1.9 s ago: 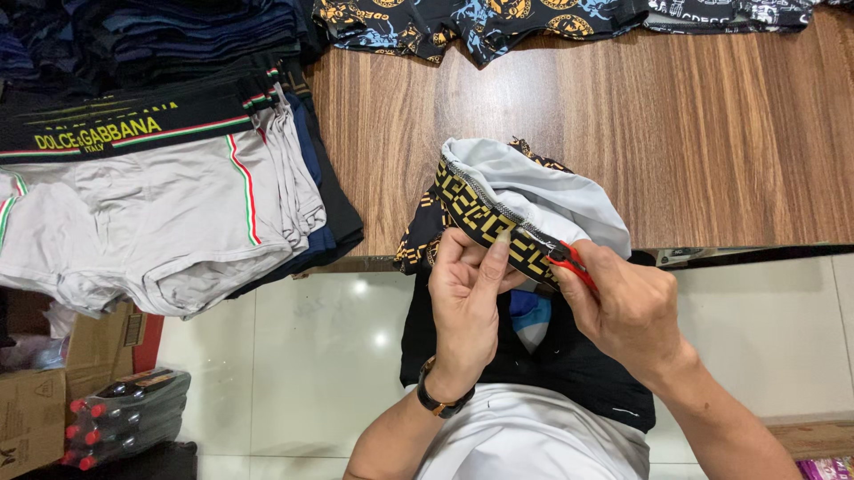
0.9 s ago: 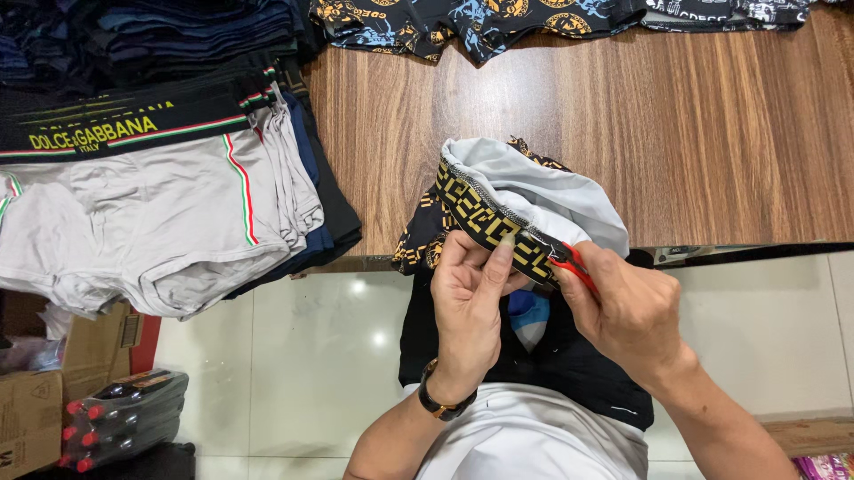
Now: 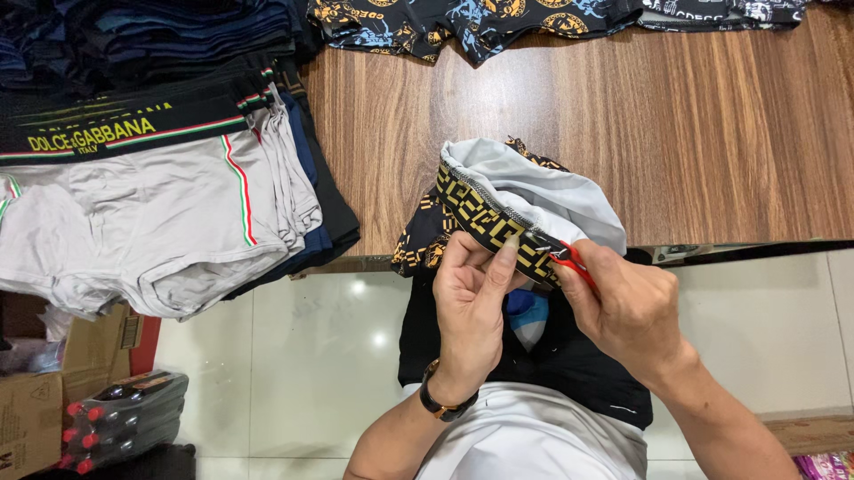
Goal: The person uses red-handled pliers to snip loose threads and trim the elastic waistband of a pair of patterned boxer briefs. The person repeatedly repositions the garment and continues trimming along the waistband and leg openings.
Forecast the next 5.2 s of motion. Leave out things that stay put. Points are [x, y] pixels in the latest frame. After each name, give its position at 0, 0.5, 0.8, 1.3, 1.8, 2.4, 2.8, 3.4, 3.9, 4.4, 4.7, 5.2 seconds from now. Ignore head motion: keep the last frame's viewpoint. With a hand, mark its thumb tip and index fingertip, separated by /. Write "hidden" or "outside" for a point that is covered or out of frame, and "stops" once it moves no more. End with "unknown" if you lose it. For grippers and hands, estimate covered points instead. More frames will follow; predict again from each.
red-handled thread snips: [571, 264] [573, 268] [571, 269] [574, 265] [574, 264] [575, 261] [570, 268] [579, 263] [576, 263] [555, 315] [629, 282] [629, 245]
right hand: [557, 266]/[576, 248] [554, 270]/[574, 248] [554, 272]/[574, 250] [556, 269]/[574, 246] [561, 265]/[579, 247] [562, 262]/[581, 243] [562, 275]/[581, 266] [558, 268]/[578, 243] [559, 267]/[580, 247] [545, 322]/[564, 300] [550, 260]/[619, 279] [591, 254]/[608, 256]

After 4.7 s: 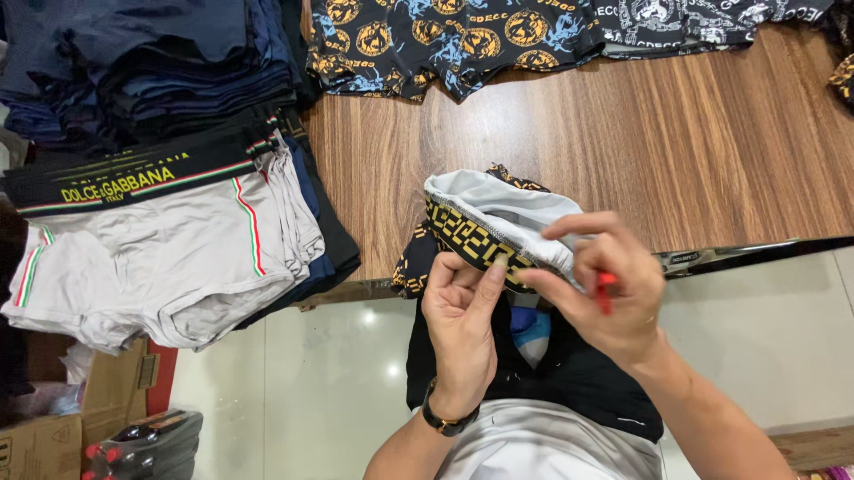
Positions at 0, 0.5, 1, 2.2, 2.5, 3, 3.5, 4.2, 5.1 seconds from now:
red-handled thread snips: [603, 288] [601, 254] [561, 265] [571, 270] [571, 270] [577, 271] [571, 274] stops
left hand: [496, 268]/[481, 265] [490, 265]/[474, 263] [488, 267]/[478, 259] [493, 271]/[482, 262] [494, 271]/[483, 261] [494, 270]/[483, 262] [497, 271]/[485, 261] [493, 271]/[487, 261] [479, 259]/[481, 247]
right hand: [530, 272]/[594, 286] [567, 265]/[584, 266] [542, 272]/[551, 255] [550, 279]/[559, 265] [551, 276]/[558, 265] [556, 273]/[566, 265] [548, 280]/[563, 269] [553, 276]/[567, 267] [548, 278]/[571, 268]

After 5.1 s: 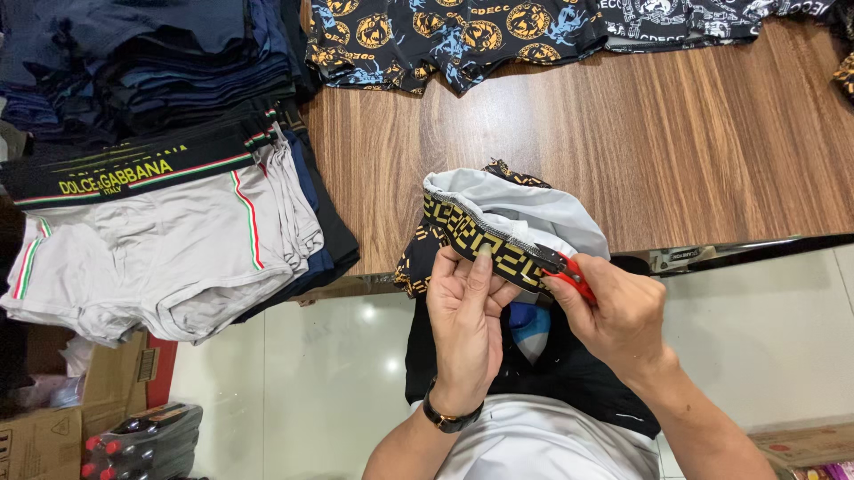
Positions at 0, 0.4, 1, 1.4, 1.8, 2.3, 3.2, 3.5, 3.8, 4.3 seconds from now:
red-handled thread snips: [570, 273] [568, 274] [571, 349] [611, 296] [587, 276] [632, 284] [638, 219] [652, 220] [658, 219] [533, 236]
black boxer briefs with gold chain pattern: [500, 229] [499, 229] [500, 228] [497, 233] [493, 234] [522, 247] [480, 220] [487, 217] [488, 219] [478, 221]
left hand: [479, 256]/[481, 243] [478, 255]/[480, 244] [476, 253]/[476, 239] [474, 260]/[477, 246] [498, 276]/[499, 257] [462, 248]/[470, 232] [452, 216]/[436, 187] [462, 226]/[477, 213] [470, 225]/[484, 211] [466, 228]/[486, 215]
right hand: [549, 275]/[572, 264] [546, 276]/[571, 270] [568, 360]/[578, 339] [555, 299]/[584, 275] [540, 275]/[562, 288] [583, 296]/[626, 305] [585, 213]/[605, 226] [598, 221]/[607, 218] [623, 221]/[636, 237] [512, 238]/[537, 236]

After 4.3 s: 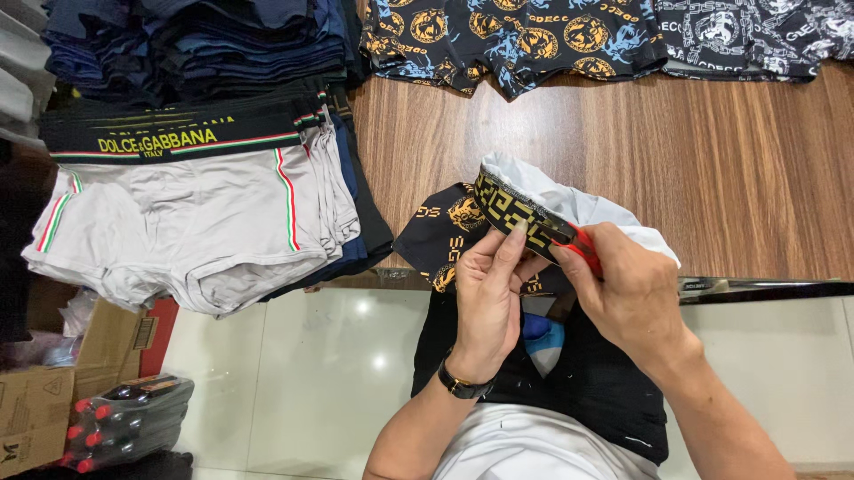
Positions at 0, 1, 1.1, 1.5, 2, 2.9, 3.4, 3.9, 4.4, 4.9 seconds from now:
red-handled thread snips: [579, 248] [579, 242] [580, 242] [591, 217] [608, 146] [581, 127] [583, 128] [587, 134] [792, 123] [810, 191]
black boxer briefs with gold chain pattern: [527, 227] [528, 227] [530, 227] [500, 228] [518, 205] [527, 202] [530, 203] [532, 205] [545, 203] [529, 226]
left hand: [514, 232]/[536, 221] [521, 238]/[541, 225] [522, 237]/[542, 225] [547, 228]/[539, 194] [508, 121]/[512, 102] [492, 112]/[520, 113] [501, 115]/[529, 116] [509, 120]/[535, 123] [470, 142]/[479, 119] [481, 149]/[483, 129]
right hand: [557, 248]/[583, 248] [558, 244]/[583, 249] [559, 245]/[584, 248] [563, 222]/[587, 220] [565, 156]/[587, 162] [534, 132]/[565, 139] [543, 133]/[571, 145] [549, 139]/[577, 149] [748, 129]/[778, 127] [579, 219]/[594, 211]

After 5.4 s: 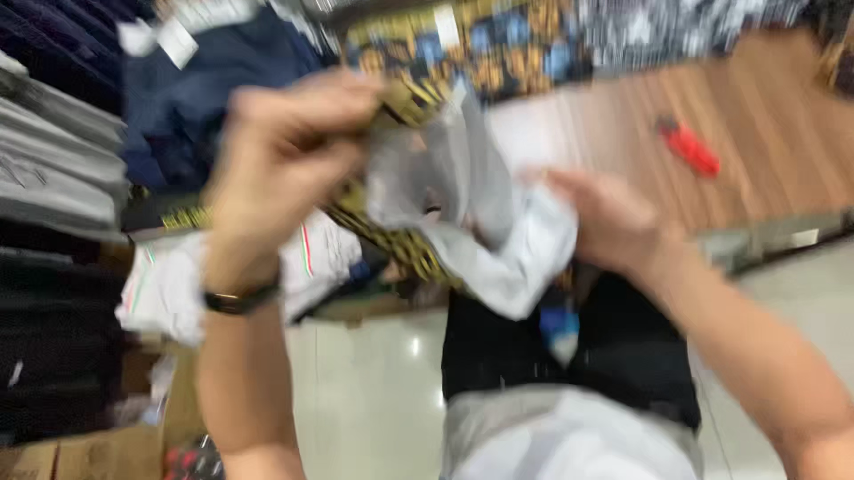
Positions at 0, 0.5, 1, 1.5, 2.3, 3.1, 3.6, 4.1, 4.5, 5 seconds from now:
black boxer briefs with gold chain pattern: [454, 200] [491, 188] [498, 191] [491, 203] [495, 201] [483, 190] [491, 110] [504, 60] [470, 95] [480, 94]
left hand: [356, 150]/[385, 92] [377, 164]/[404, 145] [384, 163]/[409, 145] [380, 175]/[406, 155] [372, 177]/[406, 156] [359, 169]/[380, 148] [279, 96]/[304, 61] [274, 36]/outside outside [289, 81]/[316, 65]
right hand: [561, 178]/[526, 181] [500, 393]/[471, 357] [508, 298]/[506, 275] [529, 325]/[544, 300] [718, 344]/[731, 336] [581, 215]/[589, 190] outside/[756, 4] outside outside outside

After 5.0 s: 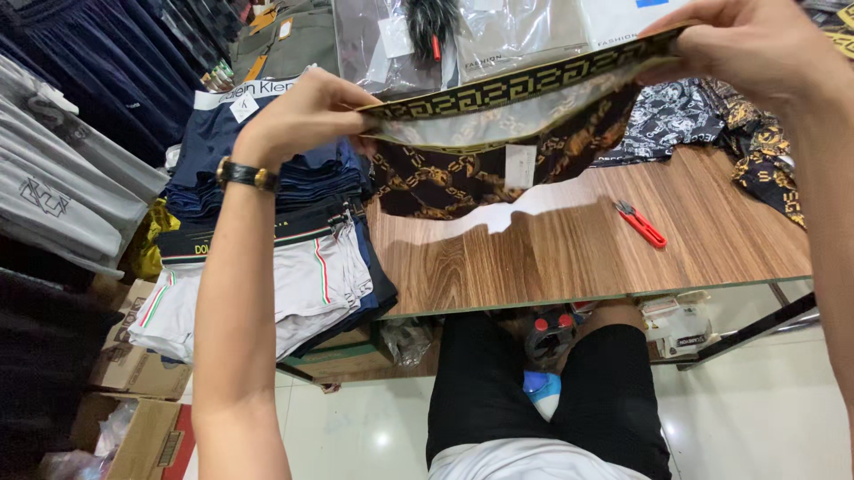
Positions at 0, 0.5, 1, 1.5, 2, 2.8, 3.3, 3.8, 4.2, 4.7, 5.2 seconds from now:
black boxer briefs with gold chain pattern: [500, 144] [512, 134] [516, 129] [496, 165] [466, 134] [465, 131] [462, 141] [482, 124] stops
brown and gold densely patterned boxer briefs: hidden hidden hidden [693, 64] [693, 64] [693, 64] [693, 64] [693, 64] [693, 64] [830, 124] [570, 142]
left hand: [372, 124]/[390, 117] [350, 81]/[349, 90] [363, 154]/[349, 167] [353, 163]/[348, 184] [385, 101]/[378, 103] [380, 111]/[374, 116] [389, 112]/[384, 117] [438, 114]/[427, 104] [467, 147]/[470, 120] [479, 155]/[485, 113] [554, 152]/[555, 88]
right hand: [667, 49]/[643, 34] [676, 22]/[677, 6] [699, 63]/[697, 63] [631, 105]/[629, 106] [522, 85]/[527, 84] [517, 87]/[523, 87] [524, 88]/[524, 90] [757, 69]/[775, 69] outside outside outside

